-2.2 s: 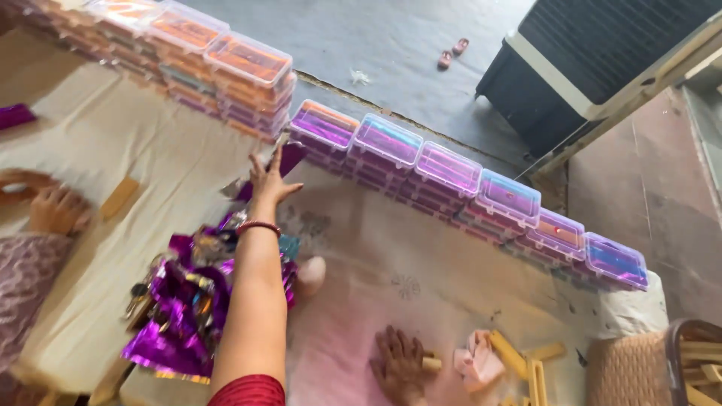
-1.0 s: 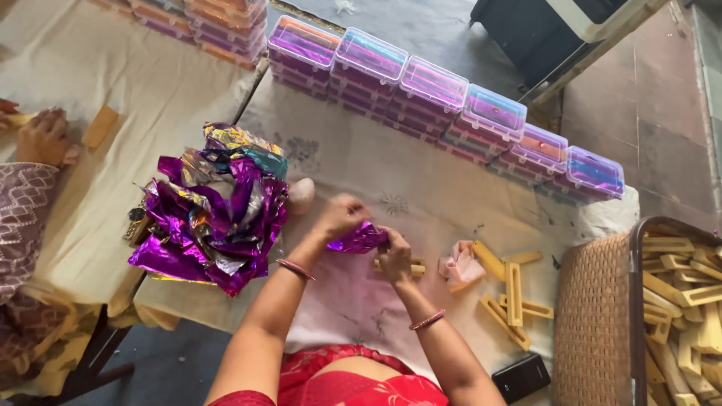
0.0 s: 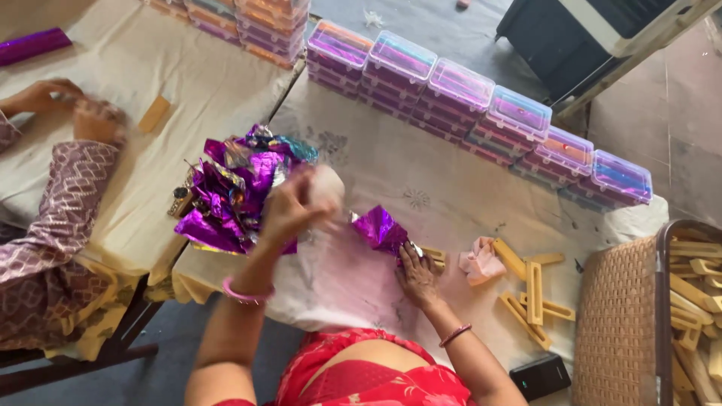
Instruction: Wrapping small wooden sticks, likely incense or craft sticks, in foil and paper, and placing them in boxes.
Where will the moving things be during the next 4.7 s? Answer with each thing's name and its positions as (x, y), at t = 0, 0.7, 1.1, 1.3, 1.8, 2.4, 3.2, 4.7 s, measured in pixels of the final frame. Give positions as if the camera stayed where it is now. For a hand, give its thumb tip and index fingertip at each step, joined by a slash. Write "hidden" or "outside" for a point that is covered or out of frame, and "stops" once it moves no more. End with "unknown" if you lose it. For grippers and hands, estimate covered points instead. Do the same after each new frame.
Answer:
purple and silver foil sheet: (381, 230) (378, 230) (378, 230) (378, 230) (378, 229) (398, 219) (382, 231) (421, 240)
smooth white oval stone: (325, 187) (294, 180) (287, 166) (283, 172) stops
rectangular wooden block: (434, 262) (434, 262) (434, 262) (434, 262) (434, 262) (434, 262) (434, 262) (430, 232)
left hand: (331, 204)/(318, 172) (303, 188)/(291, 164) (292, 172)/(285, 152) (276, 168)/(272, 153) (255, 189)/(254, 174) (352, 186)/(358, 176) (389, 227)/(375, 220) (416, 279)/(421, 247)
right hand: (397, 271)/(403, 247) (395, 274)/(400, 247) (396, 274)/(400, 248) (394, 273)/(400, 248) (395, 273)/(400, 249) (412, 250)/(423, 227) (424, 267)/(435, 241) (430, 254)/(432, 240)

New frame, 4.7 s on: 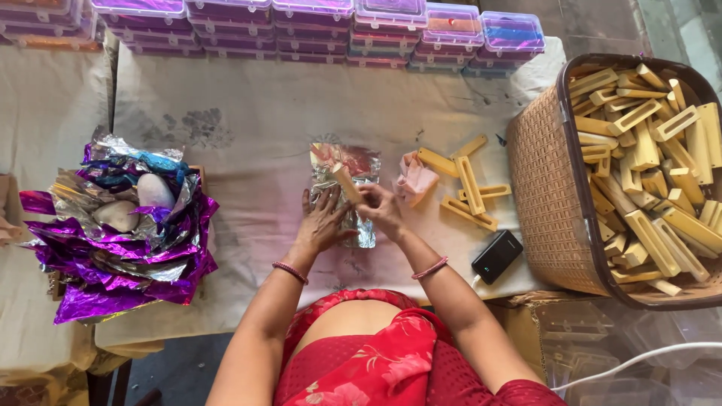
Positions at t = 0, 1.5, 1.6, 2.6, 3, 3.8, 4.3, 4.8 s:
rectangular wooden block: (347, 185) (357, 205) (354, 205) (345, 219) (348, 218) (352, 223) hidden hidden
left hand: (357, 233)/(349, 199) (334, 210)/(336, 203) (335, 206)/(337, 201) (338, 237)/(334, 203) (335, 230)/(335, 216) (335, 232)/(335, 221) (333, 220)/(331, 217) (331, 217)/(329, 214)
right hand: (358, 206)/(355, 189) (368, 227)/(366, 217) (362, 222)/(363, 214) (359, 231)/(359, 217) (354, 231)/(354, 217) (368, 233)/(369, 226) (373, 206)/(371, 198) (361, 214)/(352, 211)

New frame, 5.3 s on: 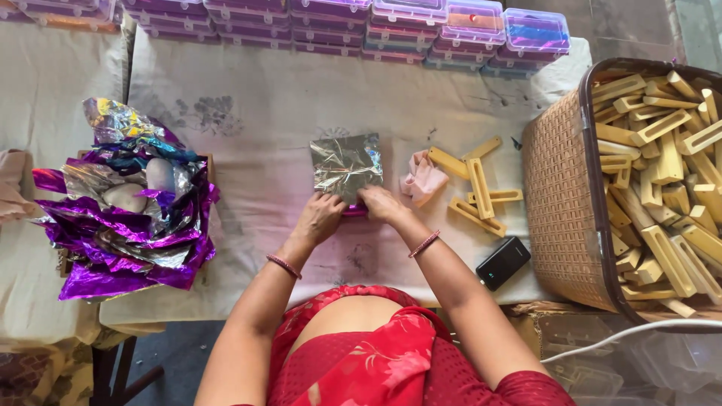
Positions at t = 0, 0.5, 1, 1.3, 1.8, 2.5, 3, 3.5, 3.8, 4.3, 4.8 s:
purple and silver foil sheet: (347, 174) (345, 176) (344, 170) (346, 172) (347, 181) (347, 177) (343, 174) (343, 169) (343, 167) (350, 179) (350, 197)
left hand: (339, 212)/(343, 208) (341, 215)/(343, 206) (338, 208)/(339, 198) (335, 202)/(339, 194) (338, 201)/(341, 195) (333, 194)/(336, 181) (333, 182)/(332, 168) (333, 180)/(329, 166) (332, 174)/(331, 165) (328, 183)/(337, 174) (327, 197)/(339, 192)
right hand: (368, 210)/(361, 201) (361, 219)/(361, 203) (369, 201)/(358, 193) (361, 208)/(354, 194) (359, 210)/(353, 196) (364, 183)/(357, 179) (362, 170)/(353, 165) (362, 165)/(354, 162) (364, 165)/(354, 158) (366, 178)/(358, 174) (373, 196)/(362, 191)

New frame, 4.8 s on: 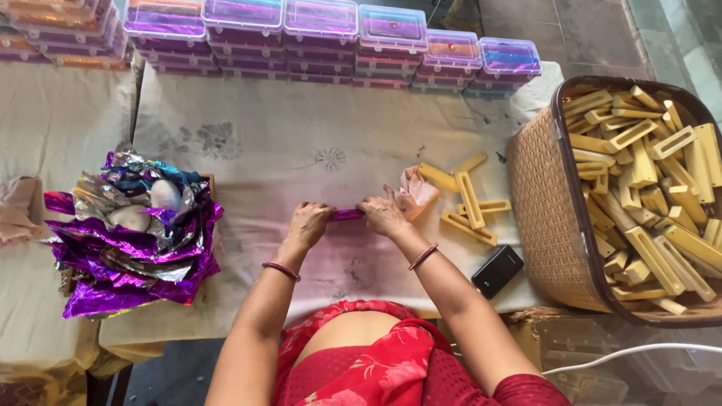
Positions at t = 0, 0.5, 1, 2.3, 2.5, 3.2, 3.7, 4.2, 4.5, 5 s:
purple and silver foil sheet: (346, 214) (352, 232) (351, 229) (349, 242) (345, 244) (334, 207) (363, 183) (357, 170) (356, 166) (357, 163)
clear hinged plastic box: hidden hidden hidden outside (673, 179) (355, 166) stops
left hand: (325, 215)/(336, 210) (347, 235)/(348, 228) (335, 233)/(338, 226) (332, 244)/(332, 238) (327, 246)/(329, 237) (319, 220)/(315, 211) (359, 187)/(357, 183) (348, 172)/(350, 166) (345, 168)/(348, 164) (354, 175)/(347, 166)
right hand: (368, 214)/(358, 209) (366, 232)/(360, 230) (573, 264)/(576, 259) outside (655, 236)/(680, 221) (361, 208)/(366, 203) (375, 189)/(369, 179) (372, 171)/(362, 165) (370, 170)/(363, 160) (370, 171)/(369, 167)

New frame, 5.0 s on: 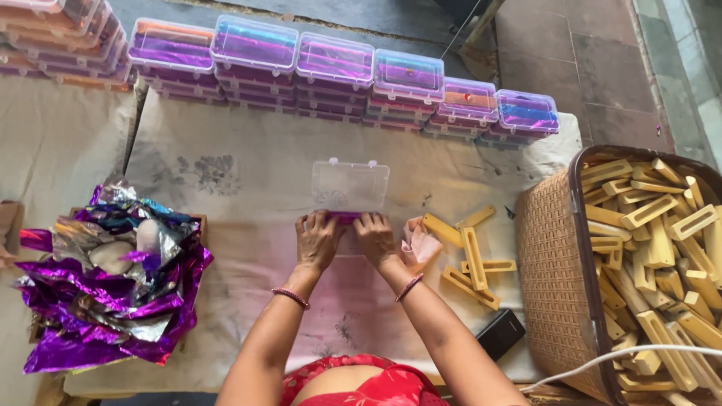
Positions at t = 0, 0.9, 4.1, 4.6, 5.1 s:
purple and silver foil sheet: (346, 218) (348, 174) (370, 195) stops
clear hinged plastic box: (349, 206) (356, 171) (372, 186) stops
grooved wooden block: hidden hidden hidden (400, 292) (363, 294)
thin slotted wooden piece: hidden hidden (657, 300) (408, 286) (369, 295)
left hand: (342, 231)/(335, 221) (330, 277)/(323, 252) unknown
right hand: (360, 227)/(359, 222) (364, 185)/(363, 183) (657, 296)/(671, 296) (421, 285)/(423, 275) (410, 264)/(411, 243)

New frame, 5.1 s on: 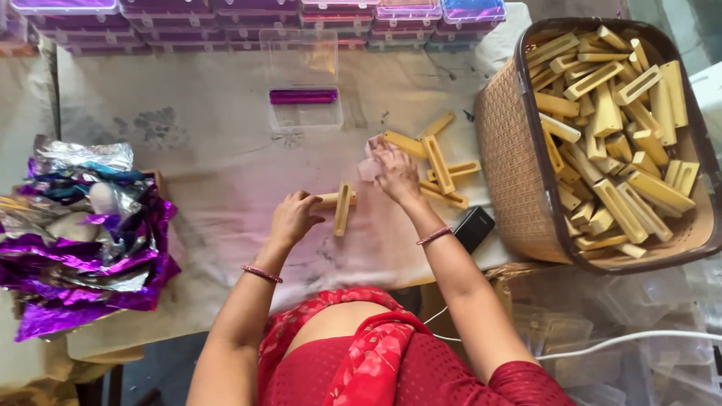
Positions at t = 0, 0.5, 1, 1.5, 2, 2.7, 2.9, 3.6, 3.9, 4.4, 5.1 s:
pink cloth rag: (372, 161) (379, 165) (369, 180) (575, 144) (552, 136) (549, 150) (576, 131) (555, 135) (572, 113) (374, 161) (306, 179)
grooved wooden block: (331, 200) (303, 203) (303, 203) (337, 206) (338, 205) (313, 196) (312, 193) (311, 194) (313, 197) (315, 193) (305, 206)
thin slotted wooden piece: (342, 209) (338, 198) (344, 172) hidden hidden hidden hidden hidden hidden hidden hidden
slotted wooden piece: hidden hidden hidden hidden hidden hidden hidden hidden hidden (423, 170) (407, 166)
left hand: (323, 219)/(319, 197) (337, 216)/(328, 189) (327, 184)/(331, 188) (321, 217)/(319, 197) (317, 213)/(320, 197) (297, 193)/(307, 188) (289, 192)/(308, 190) (302, 198)/(305, 192) (302, 200)/(306, 194) (284, 188)/(311, 188) (306, 199)/(314, 191)
right hand: (377, 175)/(376, 153) (370, 177)/(367, 172) (346, 185)/(348, 176) (573, 134)/(578, 127) (547, 142)/(556, 127) (542, 157)/(551, 143) (569, 131)/(577, 129) (548, 148)/(563, 128) (557, 125)/(575, 116) (370, 168)/(380, 152) (317, 199)/(312, 187)

